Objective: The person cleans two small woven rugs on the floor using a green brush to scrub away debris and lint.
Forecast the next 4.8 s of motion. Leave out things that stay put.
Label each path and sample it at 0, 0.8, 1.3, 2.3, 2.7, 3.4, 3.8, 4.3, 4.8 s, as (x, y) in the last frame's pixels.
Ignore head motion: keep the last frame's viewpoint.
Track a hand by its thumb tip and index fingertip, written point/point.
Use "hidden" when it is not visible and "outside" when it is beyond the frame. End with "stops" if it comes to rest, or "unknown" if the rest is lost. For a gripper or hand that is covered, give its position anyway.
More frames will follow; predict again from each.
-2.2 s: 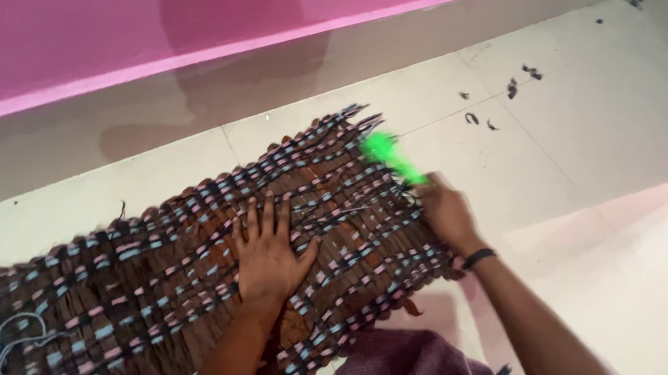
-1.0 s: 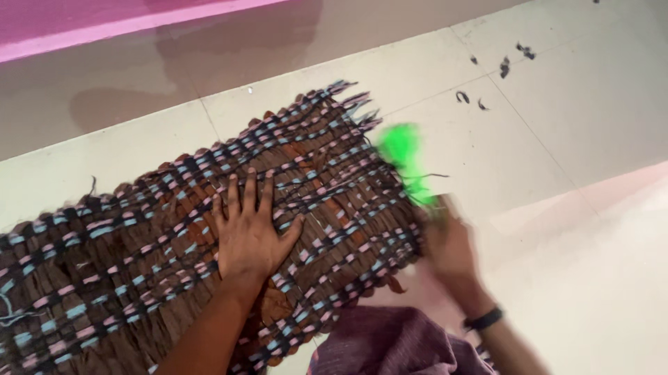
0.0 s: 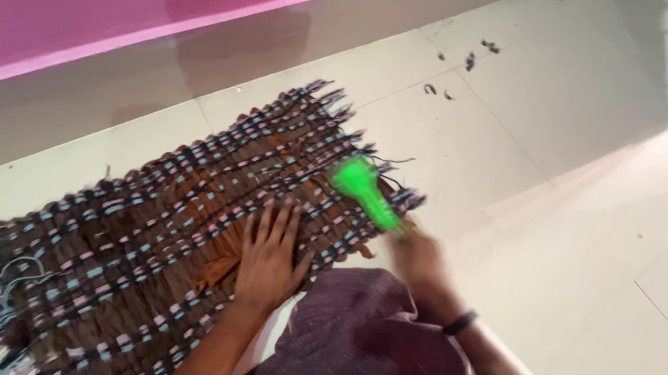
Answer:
green scrub brush: (367, 194) (408, 202) (386, 204) (370, 217) (321, 245) (395, 215) (379, 227) (274, 224) (304, 150)
left hand: (305, 250)/(286, 207) (286, 265)/(263, 224) (272, 285)/(241, 242) (257, 291)/(229, 245) (257, 296)/(227, 250) (226, 294)/(223, 257) (223, 294)/(219, 258) (229, 269)/(189, 225) (192, 208)/(178, 180)
right hand: (393, 233)/(396, 230) (430, 231)/(428, 226) (415, 230)/(409, 220) (415, 231)/(409, 224) (369, 253)/(365, 241) (436, 222)/(434, 219) (418, 238)/(415, 234) (333, 232)/(331, 229) (342, 184)/(339, 197)

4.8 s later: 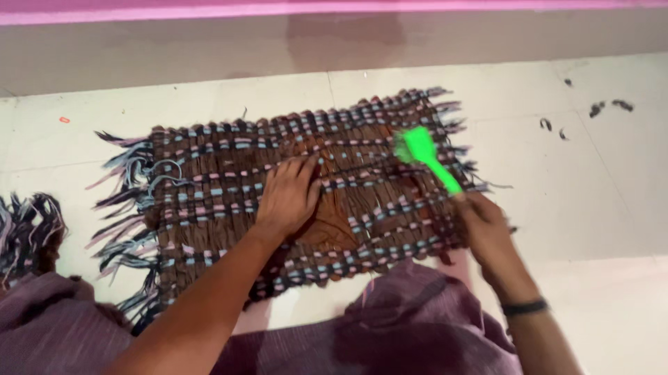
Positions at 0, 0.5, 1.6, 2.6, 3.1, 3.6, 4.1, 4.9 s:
green scrub brush: (431, 160) (399, 218) (435, 150) (458, 140) (466, 136) (492, 130) (498, 138) (506, 149)
left hand: (319, 185)/(312, 158) (322, 164)/(316, 132) (450, 111)/(466, 81) (466, 104)/(469, 96) (479, 102)/(480, 93) (470, 68)/(467, 73) (512, 82)/(513, 71) (631, 59)/(608, 36)
right hand: (461, 201)/(453, 213) (431, 252)/(428, 269) (448, 174)/(457, 209) (481, 160)/(482, 194) (487, 157)/(484, 191) (494, 156)/(493, 190) unknown

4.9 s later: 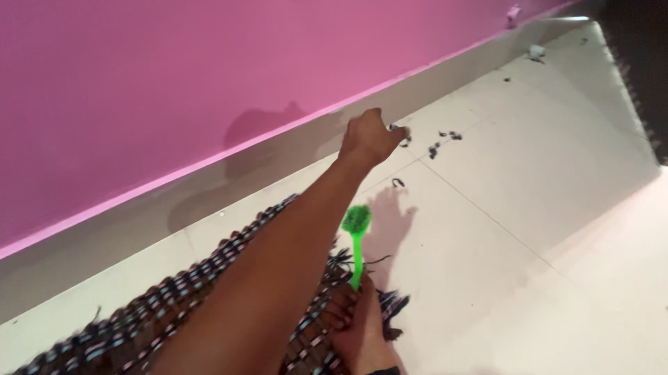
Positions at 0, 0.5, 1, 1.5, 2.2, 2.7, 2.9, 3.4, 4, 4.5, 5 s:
green scrub brush: (357, 242) (384, 227) (357, 213) (260, 279) (192, 340) (189, 352) outside (110, 366) outside outside outside
left hand: (406, 128)/(380, 116) (402, 176)/(390, 181) (358, 172)/(350, 171) (233, 295)/(214, 268) outside/(151, 370) outside outside outside outside outside outside
right hand: (363, 268)/(357, 298) (396, 248)/(381, 276) (376, 251)/(364, 278) (292, 295)/(293, 305) (222, 364)/(234, 372) outside/(229, 356) outside outside outside outside outside

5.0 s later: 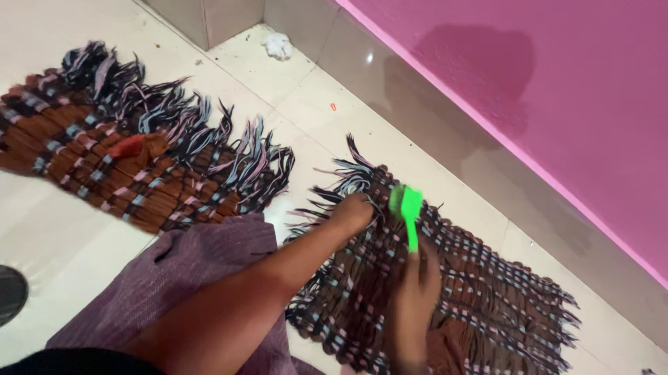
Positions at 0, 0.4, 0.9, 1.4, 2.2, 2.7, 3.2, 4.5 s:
green scrub brush: (410, 218) (341, 348) (386, 242) (420, 208) (452, 254) (441, 265) (414, 345) (384, 310)
left hand: (367, 204)/(371, 200) (364, 201)/(361, 196) (372, 212)/(378, 210) (376, 236)/(382, 214) (383, 251)/(390, 233) (382, 238)/(384, 233) (380, 238)/(385, 230) (374, 240)/(375, 235)
right hand: (413, 259)/(412, 245) (370, 305)/(371, 293) (383, 283)/(374, 291) (423, 245)/(408, 252) (445, 286)/(433, 289) (433, 308)/(417, 310) outside (391, 370)/(397, 342)

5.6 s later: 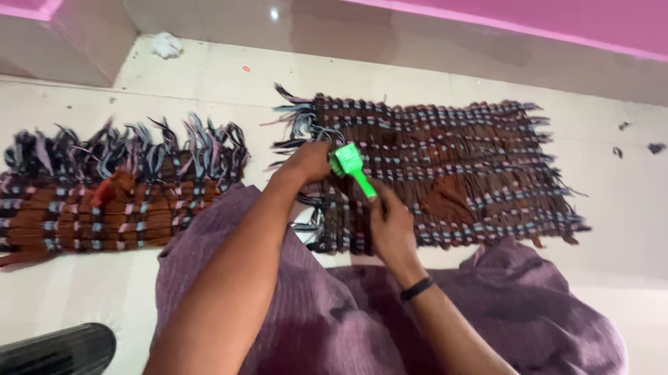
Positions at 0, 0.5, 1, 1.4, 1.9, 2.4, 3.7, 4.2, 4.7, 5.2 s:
green scrub brush: (355, 171) (335, 114) (357, 135) (351, 250) (347, 190) (358, 109) (365, 141) (355, 202) (352, 176) (362, 119)
left hand: (327, 164)/(333, 156) (326, 169)/(312, 134) (321, 164)/(313, 131) (324, 161)/(319, 132) (325, 162)/(324, 147) (333, 164)/(328, 136) (334, 154)/(332, 142) (340, 149)/(344, 140) (338, 153)/(343, 144) (336, 158)/(339, 146)
right hand: (374, 197)/(372, 178) (350, 129)/(348, 117) (371, 161)/(370, 146) (375, 285)/(369, 256) (366, 222)/(365, 206) (371, 134)/(371, 118) (380, 171)/(382, 154) (369, 224)/(376, 208) (364, 205)/(368, 187) (373, 141)/(374, 124)

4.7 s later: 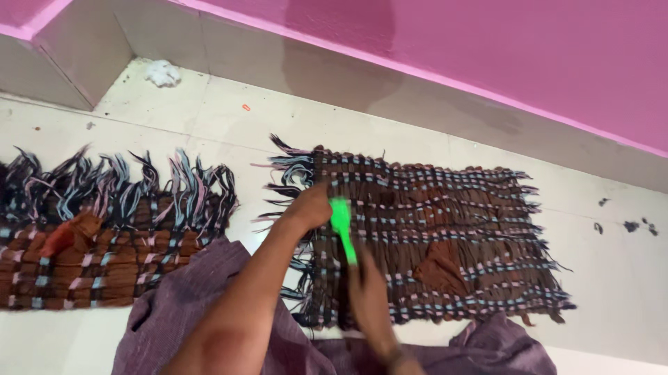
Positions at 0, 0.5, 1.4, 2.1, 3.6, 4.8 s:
green scrub brush: (343, 229) (361, 173) (345, 287) (365, 239) (362, 241) (342, 251)
left hand: (330, 199)/(336, 189) (327, 203)/(331, 190) (328, 200)/(333, 188) (328, 206)/(329, 199) (319, 230)/(332, 206) (314, 218)/(324, 210)
right hand: (354, 264)/(360, 243) (371, 198)/(372, 179) (361, 321)/(364, 291) (381, 279)/(384, 256) (376, 269)/(383, 252) (356, 283)/(361, 264)

